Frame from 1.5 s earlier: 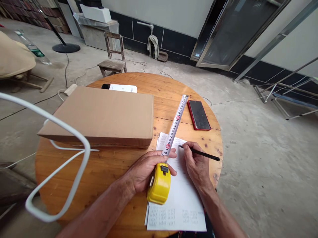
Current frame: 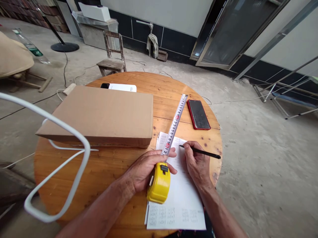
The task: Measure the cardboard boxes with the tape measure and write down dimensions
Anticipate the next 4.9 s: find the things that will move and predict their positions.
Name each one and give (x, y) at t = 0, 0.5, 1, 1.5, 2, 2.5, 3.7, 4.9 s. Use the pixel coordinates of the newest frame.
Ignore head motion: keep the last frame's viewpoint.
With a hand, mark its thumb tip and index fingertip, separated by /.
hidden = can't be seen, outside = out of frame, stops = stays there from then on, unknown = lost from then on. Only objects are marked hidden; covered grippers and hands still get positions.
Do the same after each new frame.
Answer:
black pen: (200, 151) (201, 152) (209, 153) (203, 152) (201, 151) (208, 154) (186, 130) (186, 130)
right hand: (187, 145)/(184, 148) (187, 145)/(185, 149) (194, 144)/(190, 148) (189, 145)/(186, 148) (187, 145)/(185, 148) (194, 143)/(190, 142) (202, 157)/(197, 152) (201, 148)/(200, 141)

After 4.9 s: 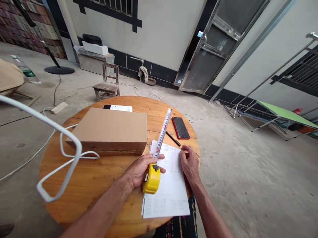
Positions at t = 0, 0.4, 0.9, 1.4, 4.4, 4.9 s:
yellow tape measure: (152, 178) (151, 182) (153, 187) (100, 226) outside outside
left hand: (159, 158)/(164, 157) (162, 160)/(166, 161) (162, 165)/(168, 164) (115, 185)/(131, 185) (18, 187)/(20, 201) (21, 176)/(26, 186)
right hand: (182, 151)/(182, 147) (182, 152)/(181, 148) (183, 152)/(182, 148) (180, 144)/(182, 141) (114, 135)/(119, 117) (115, 134)/(120, 116)

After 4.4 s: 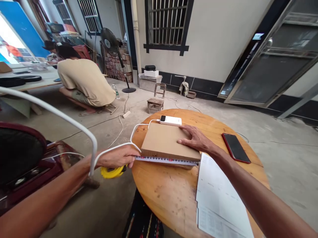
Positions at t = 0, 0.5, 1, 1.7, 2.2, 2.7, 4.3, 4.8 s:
yellow tape measure: (113, 171) (116, 163) (116, 176) (118, 184) (110, 185) hidden hidden hidden
brown cardboard box: (170, 144) (170, 144) (170, 144) (170, 144) (170, 144) (175, 150) (181, 172) (180, 165)
left hand: (134, 160)/(133, 168) (134, 154)/(135, 161) (136, 162)/(138, 170) (140, 165)/(143, 170) (132, 168)/(141, 169) unknown
right hand: (178, 141)/(179, 127) (178, 141)/(180, 127) (180, 144)/(179, 130) (210, 152)/(204, 140) (207, 154)/(202, 140) (206, 156)/(202, 141) (227, 182)/(212, 152) (208, 152)/(204, 139)

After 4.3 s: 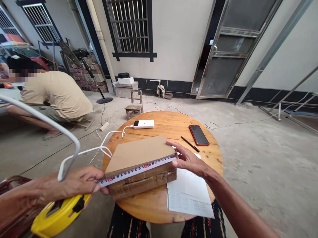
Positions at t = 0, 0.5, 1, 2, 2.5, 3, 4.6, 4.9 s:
yellow tape measure: hidden hidden (62, 183) (62, 185) (38, 232) (74, 231) (96, 226) (79, 197)
brown cardboard box: (142, 167) (143, 162) (138, 159) (138, 158) (142, 155) (144, 151) (141, 151) (143, 148)
right hand: (173, 162)/(168, 142) (163, 143)/(164, 134) (168, 144)/(166, 132) (156, 153)/(157, 135) (157, 164)/(166, 143) (154, 163)/(164, 146) (153, 153)/(149, 139) (157, 151)/(154, 142)

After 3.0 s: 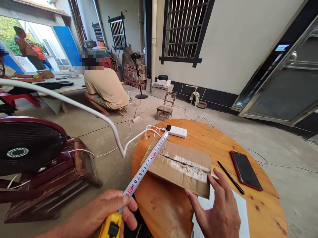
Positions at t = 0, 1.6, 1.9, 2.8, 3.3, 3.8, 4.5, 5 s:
yellow tape measure: (111, 227) (126, 231) (124, 197) (124, 200) (132, 224) outside outside (196, 237)
brown cardboard box: (178, 167) (171, 163) (175, 161) (174, 147) (174, 140) stops
left hand: (131, 193)/(135, 207) (135, 194)/(142, 203) (140, 163)/(148, 171) (129, 186)/(140, 195) (144, 198)/(151, 208) (167, 207)/(171, 218) (202, 205)/(204, 213) (201, 202)/(206, 214)
right hand: (192, 189)/(208, 175) (188, 174)/(187, 156) (194, 174)/(192, 161) unknown

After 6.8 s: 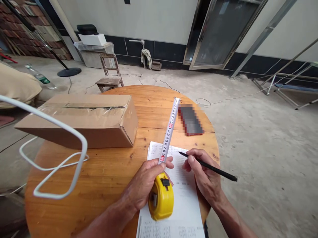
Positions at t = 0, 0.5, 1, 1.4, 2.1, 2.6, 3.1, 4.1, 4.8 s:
black pen: (208, 166) (200, 156) (197, 162) (195, 163) (194, 163) (197, 163) stops
right hand: (189, 157)/(187, 158) (186, 151)/(184, 155) (182, 156)/(179, 157) (181, 156)/(178, 158) (179, 157)/(178, 160) (182, 156)/(179, 159) (181, 157)/(178, 160) (184, 155)/(182, 157) (182, 156)/(179, 158)

